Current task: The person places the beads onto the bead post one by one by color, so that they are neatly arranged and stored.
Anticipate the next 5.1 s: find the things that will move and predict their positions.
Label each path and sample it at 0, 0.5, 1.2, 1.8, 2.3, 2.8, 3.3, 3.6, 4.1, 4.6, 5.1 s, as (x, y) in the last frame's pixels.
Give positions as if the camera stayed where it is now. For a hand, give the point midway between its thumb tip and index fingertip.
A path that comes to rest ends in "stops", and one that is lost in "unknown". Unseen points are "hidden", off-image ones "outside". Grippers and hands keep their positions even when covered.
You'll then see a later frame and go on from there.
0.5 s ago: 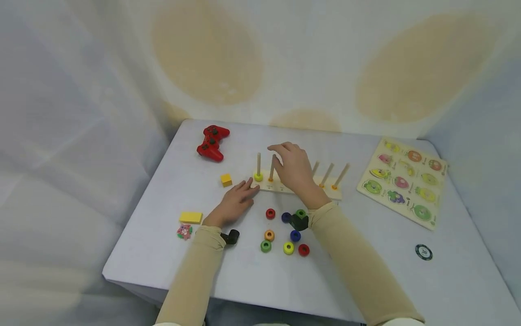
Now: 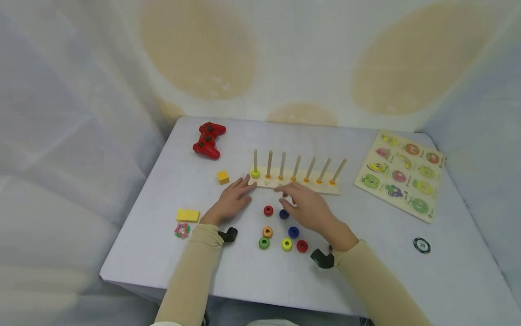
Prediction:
yellow wooden bead: (287, 244) (286, 247) (256, 148) (255, 171) stops
red wooden bead: (268, 210) (268, 210) (268, 210) (268, 210) (268, 210) (268, 210) (268, 183) (275, 151) (268, 176) stops
right hand: (277, 198) (286, 248) (256, 151) (255, 149) (267, 150) (267, 206) (267, 183) (273, 151) (272, 150) (298, 162) (307, 230)

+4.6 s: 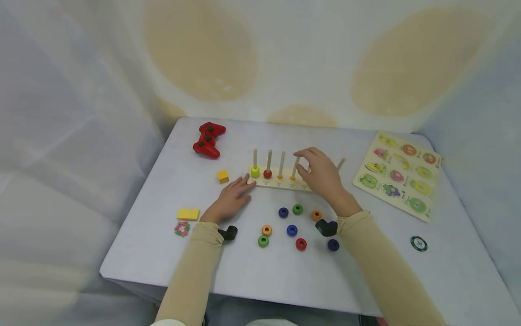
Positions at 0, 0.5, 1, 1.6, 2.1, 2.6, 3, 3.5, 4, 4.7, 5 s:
red wooden bead: (301, 244) (301, 244) (301, 237) (283, 157) (272, 146) (270, 148) (268, 171) stops
dark purple wooden bead: (283, 212) (283, 212) (283, 212) (283, 212) (283, 212) (283, 212) (283, 212) (283, 212) (283, 212) (285, 158) (282, 153)
right hand: (297, 161) (306, 228) (301, 239) (284, 159) (273, 149) (272, 151) (273, 150) (287, 150) (293, 191) (282, 161) (279, 154)

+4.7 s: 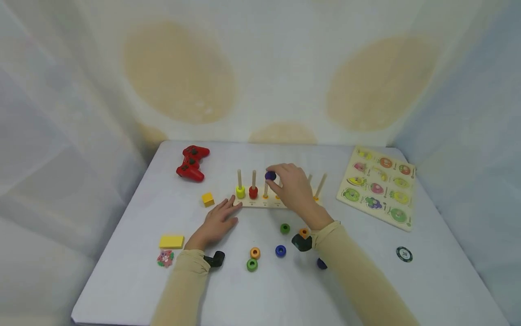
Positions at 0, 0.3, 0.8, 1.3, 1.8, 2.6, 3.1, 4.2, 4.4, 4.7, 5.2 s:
dark purple wooden bead: (270, 176) (266, 171) (265, 196) stops
dark purple wooden bead: (322, 264) (322, 264) (322, 264) (322, 264) (322, 264) (289, 207) (267, 172) (265, 191) stops
right hand: (267, 179) (264, 171) (266, 171) (289, 194) (313, 267) (285, 210) (265, 173) (296, 223) (301, 234) stops

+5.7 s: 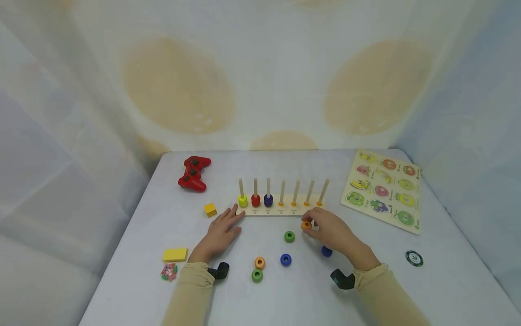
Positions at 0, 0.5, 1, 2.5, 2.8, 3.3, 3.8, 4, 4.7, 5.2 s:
green wooden bead: (257, 275) (257, 275) (257, 275) (257, 275) (257, 274) (256, 260) (289, 177) (286, 175) (279, 196) (279, 196)
orange wooden bead: (306, 225) (303, 217) (297, 208) (302, 233) stops
right hand: (304, 227) (300, 220) (294, 213) (271, 211) (259, 270) (256, 261) (287, 180) (285, 176) (284, 179) (299, 215)

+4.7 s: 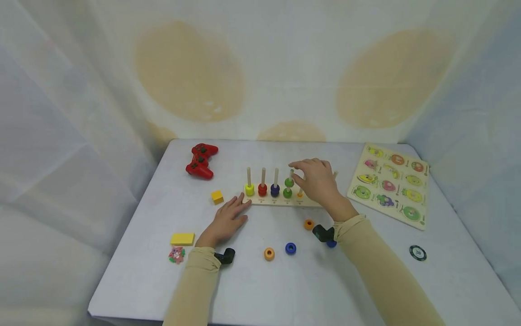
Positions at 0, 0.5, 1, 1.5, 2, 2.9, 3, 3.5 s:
orange wooden bead: (309, 225) (309, 225) (310, 203) (310, 169) (308, 168) (299, 193) stops
orange wooden bead: (269, 254) (269, 254) (269, 254) (269, 254) (269, 254) (269, 254) (269, 254) (276, 231)
right hand: (291, 171) (305, 207) (308, 206) (307, 169) (305, 168) (299, 179) (289, 194) (274, 229)

